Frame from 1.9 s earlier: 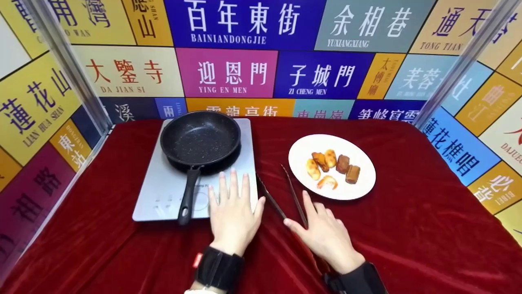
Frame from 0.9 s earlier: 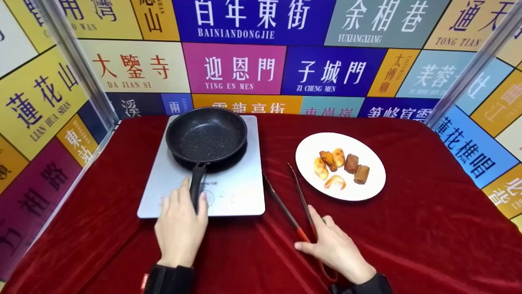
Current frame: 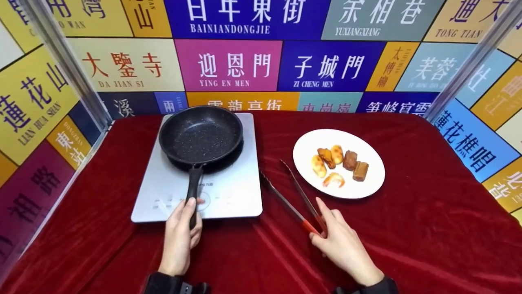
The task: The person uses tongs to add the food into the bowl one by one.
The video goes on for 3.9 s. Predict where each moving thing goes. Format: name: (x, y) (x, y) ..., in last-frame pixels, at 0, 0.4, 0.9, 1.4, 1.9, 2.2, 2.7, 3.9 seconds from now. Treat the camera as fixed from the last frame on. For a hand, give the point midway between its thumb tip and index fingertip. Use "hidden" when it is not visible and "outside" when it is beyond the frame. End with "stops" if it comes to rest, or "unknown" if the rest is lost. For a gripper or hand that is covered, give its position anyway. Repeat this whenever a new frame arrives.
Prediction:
red-handled metal tongs: (305, 214) (307, 215) (310, 209) (317, 201) (328, 199) (332, 200) (336, 202) (334, 204)
right hand: (319, 211) (318, 218) (320, 212) (327, 206) (336, 205) (342, 206) stops

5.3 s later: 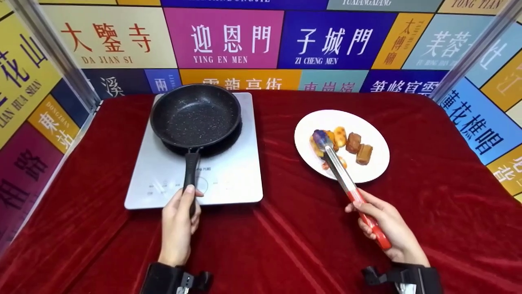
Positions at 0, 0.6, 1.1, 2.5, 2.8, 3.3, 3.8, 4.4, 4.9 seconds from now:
red-handled metal tongs: (349, 186) (349, 186) (350, 186) (330, 183) (325, 181) (300, 168) (269, 164) (244, 162) (230, 156)
golden chicken wing: (316, 146) (316, 146) (316, 145) (298, 143) (290, 142) (262, 128) (229, 127) (201, 128) (187, 128)
right hand: (358, 191) (358, 192) (358, 191) (340, 189) (335, 187) (310, 175) (280, 167) (252, 164) (238, 157)

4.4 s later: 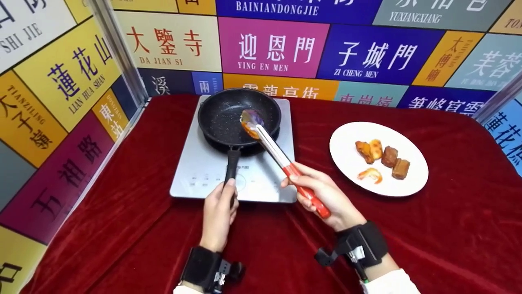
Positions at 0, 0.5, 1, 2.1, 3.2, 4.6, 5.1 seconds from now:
red-handled metal tongs: (285, 163) (273, 156) (261, 146) (247, 141) (247, 143) (270, 169) (291, 170)
golden chicken wing: (249, 127) (237, 126) (227, 122) (222, 123) stops
right hand: (293, 166) (281, 157) (267, 147) (251, 142) (257, 143) (285, 181) (305, 181)

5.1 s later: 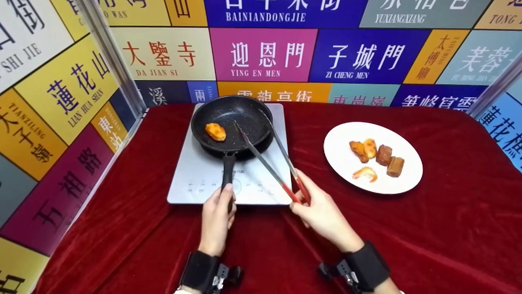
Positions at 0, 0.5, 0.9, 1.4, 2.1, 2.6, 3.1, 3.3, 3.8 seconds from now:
red-handled metal tongs: (283, 171) (303, 169) (331, 165) (358, 177) (376, 184) (376, 186) (376, 188) stops
right hand: (297, 182) (312, 178) (337, 174) (364, 185) (380, 189) stops

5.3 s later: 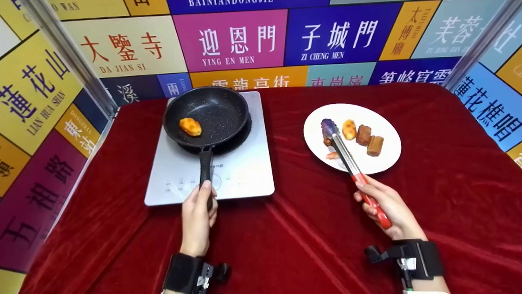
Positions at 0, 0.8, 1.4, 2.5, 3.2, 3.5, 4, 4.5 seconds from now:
red-handled metal tongs: (355, 172) (348, 169) (336, 170) (304, 177) (286, 167) (276, 165) (269, 165) (261, 159)
orange-brown chicken drumette: (328, 136) (318, 132) (303, 131) (266, 141) (246, 132) (237, 132) (229, 131) (222, 128)
right hand: (362, 176) (356, 176) (346, 176) (315, 183) (298, 174) (289, 172) (281, 171) (272, 164)

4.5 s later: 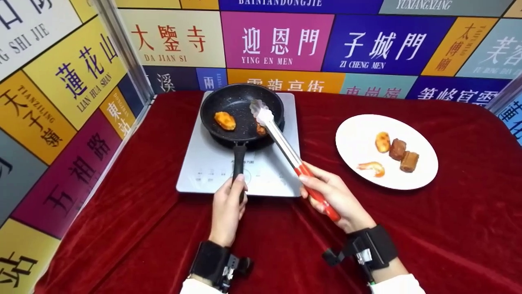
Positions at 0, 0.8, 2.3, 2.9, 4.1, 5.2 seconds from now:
red-handled metal tongs: (295, 160) (279, 143) (261, 127) (259, 127) (268, 137) (289, 162)
orange-brown chicken drumette: (260, 125) (244, 113) (229, 108) stops
right hand: (306, 167) (288, 147) (267, 128) (266, 128) (285, 145) (301, 173)

